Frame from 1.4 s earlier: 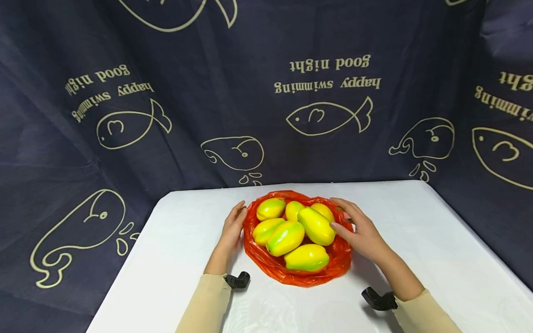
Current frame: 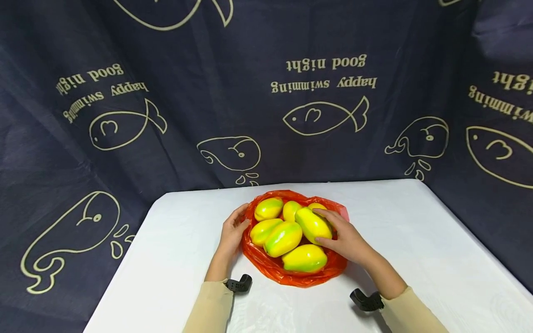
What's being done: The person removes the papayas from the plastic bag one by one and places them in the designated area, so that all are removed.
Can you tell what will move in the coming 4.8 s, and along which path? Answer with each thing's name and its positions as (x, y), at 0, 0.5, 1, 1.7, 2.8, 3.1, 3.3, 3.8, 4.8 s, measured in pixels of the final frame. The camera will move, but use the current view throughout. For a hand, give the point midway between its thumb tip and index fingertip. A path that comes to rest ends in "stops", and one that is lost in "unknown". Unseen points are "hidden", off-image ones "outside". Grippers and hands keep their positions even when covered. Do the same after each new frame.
yellow-green papaya: (314, 226) (315, 225) (319, 220) (336, 206) (358, 198) (362, 200) (363, 201) (366, 205) (366, 207)
right hand: (314, 226) (316, 226) (321, 220) (341, 204) (365, 194) (369, 196) (371, 197) (372, 199) (373, 201)

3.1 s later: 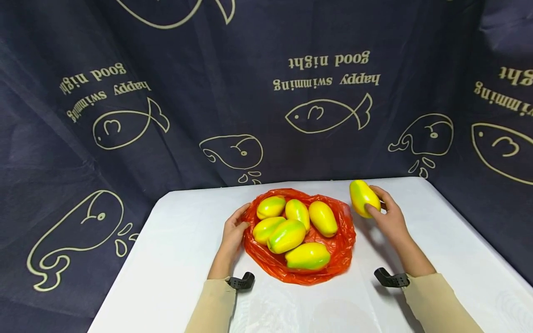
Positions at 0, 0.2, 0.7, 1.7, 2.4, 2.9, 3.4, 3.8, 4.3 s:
right hand: (372, 195) (374, 195) (376, 198) (376, 199) (378, 200) (378, 201) (379, 200) (383, 196) (374, 191)

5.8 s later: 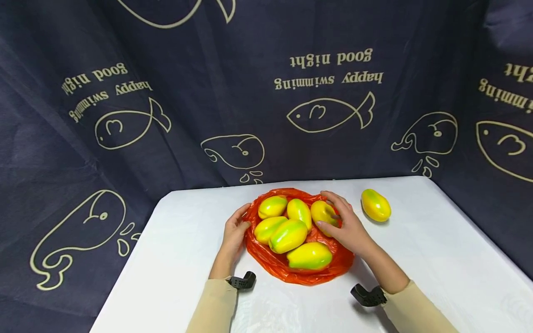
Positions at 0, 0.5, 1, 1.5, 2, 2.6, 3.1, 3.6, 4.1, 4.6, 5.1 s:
yellow-green papaya: (288, 236) (288, 236) (288, 236) (288, 236) (289, 236) (290, 231) (298, 224) (306, 220) (315, 215) (329, 207) (339, 205)
right hand: (320, 208) (303, 218) (293, 226) (290, 231) (291, 235) (293, 230) (301, 223) (310, 219) (319, 212) (335, 204) (344, 202)

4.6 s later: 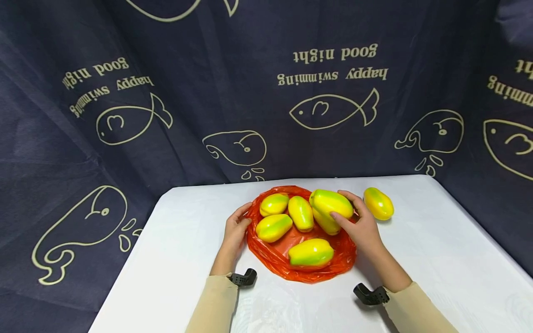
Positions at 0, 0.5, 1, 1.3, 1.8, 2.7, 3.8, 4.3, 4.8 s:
yellow-green papaya: (331, 205) (341, 204) (352, 202) (360, 200) (375, 197) (402, 197) (410, 203) (406, 204) (402, 206)
right hand: (338, 202) (346, 200) (358, 197) (367, 196) (382, 193) (412, 194) (419, 199) (417, 203) (415, 206)

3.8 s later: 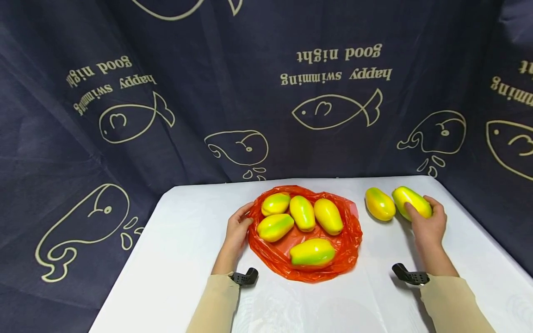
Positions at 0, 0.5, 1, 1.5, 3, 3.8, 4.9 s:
right hand: (421, 200) (419, 204) (417, 206) (415, 205) (396, 196) (359, 212) (323, 238)

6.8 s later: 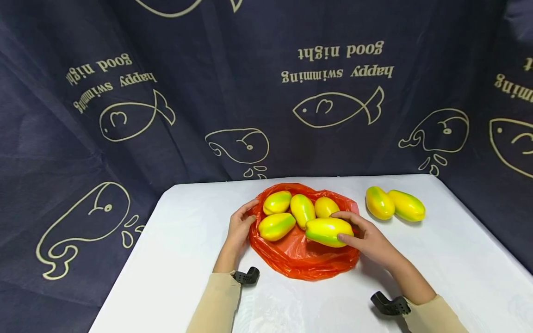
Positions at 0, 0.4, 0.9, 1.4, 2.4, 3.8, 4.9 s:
yellow-green papaya: (329, 232) (344, 227) (362, 223) (383, 224) (418, 229) (430, 233) (429, 233)
right hand: (337, 227) (353, 221) (373, 217) (393, 219) (428, 223) (444, 224) (437, 216)

